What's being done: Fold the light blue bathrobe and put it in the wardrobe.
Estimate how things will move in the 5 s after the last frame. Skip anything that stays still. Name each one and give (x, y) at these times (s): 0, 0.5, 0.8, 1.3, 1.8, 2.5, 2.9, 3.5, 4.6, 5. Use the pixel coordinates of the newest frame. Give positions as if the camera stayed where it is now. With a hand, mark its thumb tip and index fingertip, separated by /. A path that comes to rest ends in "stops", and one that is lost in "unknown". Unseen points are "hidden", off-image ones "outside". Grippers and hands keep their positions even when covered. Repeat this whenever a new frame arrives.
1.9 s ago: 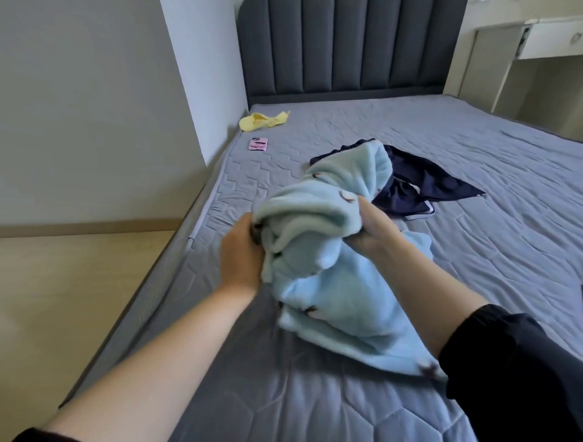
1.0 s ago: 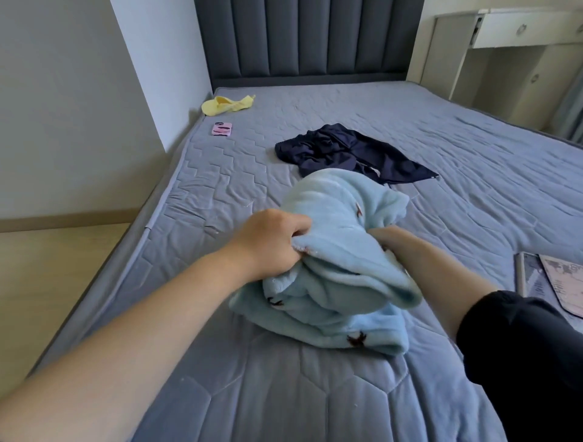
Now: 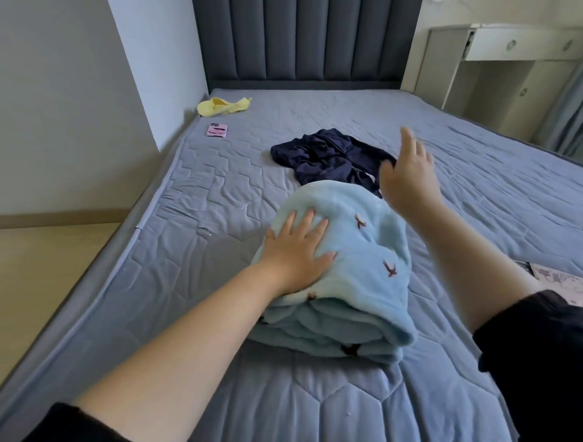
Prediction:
light blue bathrobe: (339, 269) (318, 280) (321, 277) (318, 277) (329, 273) (313, 256) (252, 211) (224, 183) hidden hidden
left hand: (332, 249)/(323, 216) (291, 269)/(295, 241) (251, 301)/(250, 273) (240, 226)/(259, 230) (304, 246)/(299, 221) (270, 233)/(272, 223) unknown
right hand: (389, 158)/(407, 123) (314, 219)/(314, 203) (317, 216)/(317, 201) (313, 216)/(315, 199) (368, 238)/(393, 253) (339, 238)/(332, 242) (303, 209)/(300, 217) (245, 190)/(245, 185) unknown

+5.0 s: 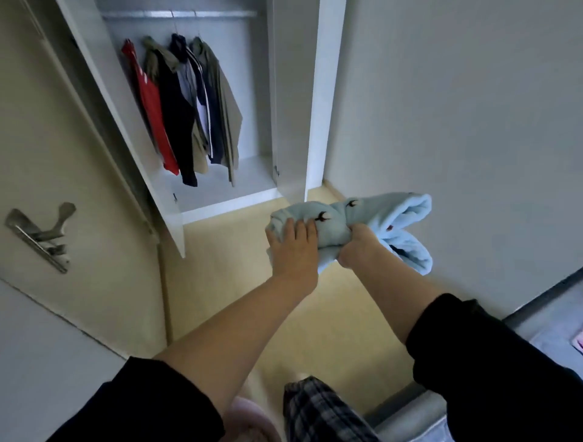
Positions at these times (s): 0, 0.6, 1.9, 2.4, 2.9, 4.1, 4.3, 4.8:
light blue bathrobe: (346, 226) (345, 96) outside outside outside outside outside outside
left hand: (312, 265)/(307, 215) (308, 112)/(315, 97) outside outside outside outside outside outside
right hand: (342, 225)/(336, 228) (337, 102)/(336, 112) outside unknown

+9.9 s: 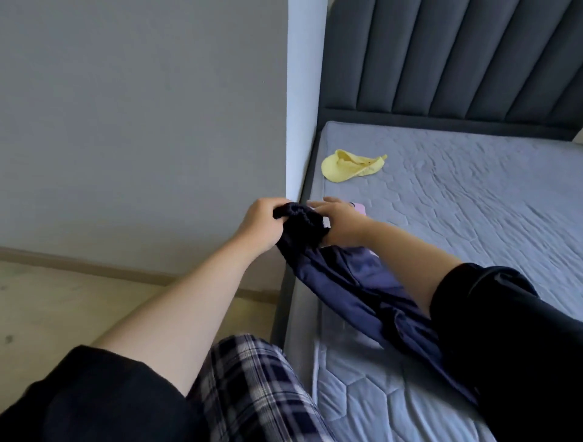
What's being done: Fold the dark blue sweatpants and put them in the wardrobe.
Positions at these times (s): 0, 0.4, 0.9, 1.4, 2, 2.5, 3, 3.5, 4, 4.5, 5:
dark blue sweatpants: (360, 287) (217, 219) hidden hidden hidden hidden hidden hidden outside hidden outside
left hand: (284, 215)/(301, 215) (68, 56)/(97, 39) unknown
right hand: (319, 245)/(306, 220) (206, 127)/(221, 124) unknown

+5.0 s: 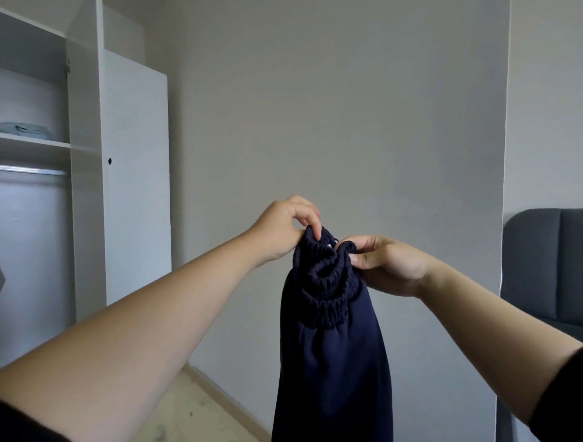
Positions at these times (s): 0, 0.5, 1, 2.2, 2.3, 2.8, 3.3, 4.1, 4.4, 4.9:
dark blue sweatpants: (332, 351) (343, 355) (347, 377) (370, 390) (372, 392) (375, 390) (377, 407) (385, 288) (530, 94) outside
left hand: (309, 236)/(318, 238) (340, 277)/(313, 286) (346, 305)/(331, 305) (338, 334)/(334, 303) (329, 320)/(312, 310) (357, 316)/(356, 289) (346, 323)/(336, 321) (376, 161)/(364, 172) outside outside
right hand: (340, 264)/(324, 259) (341, 259)/(331, 258) (355, 272)/(350, 278) (375, 274)/(365, 283) (378, 271)/(370, 281) (386, 271)/(372, 277) (372, 277)/(382, 295) (414, 173)/(414, 169) outside outside

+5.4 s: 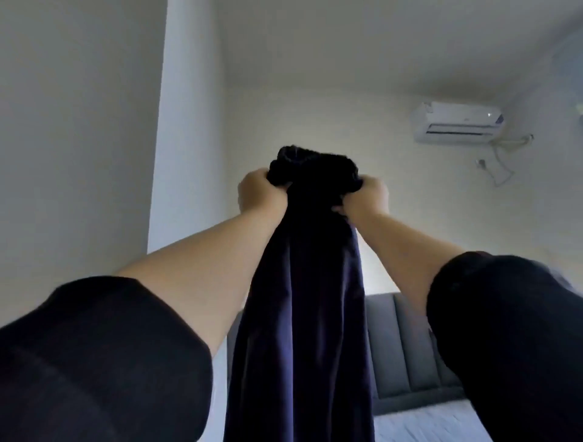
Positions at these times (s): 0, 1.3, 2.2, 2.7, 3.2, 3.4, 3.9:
dark blue sweatpants: (305, 305) outside outside outside outside outside outside

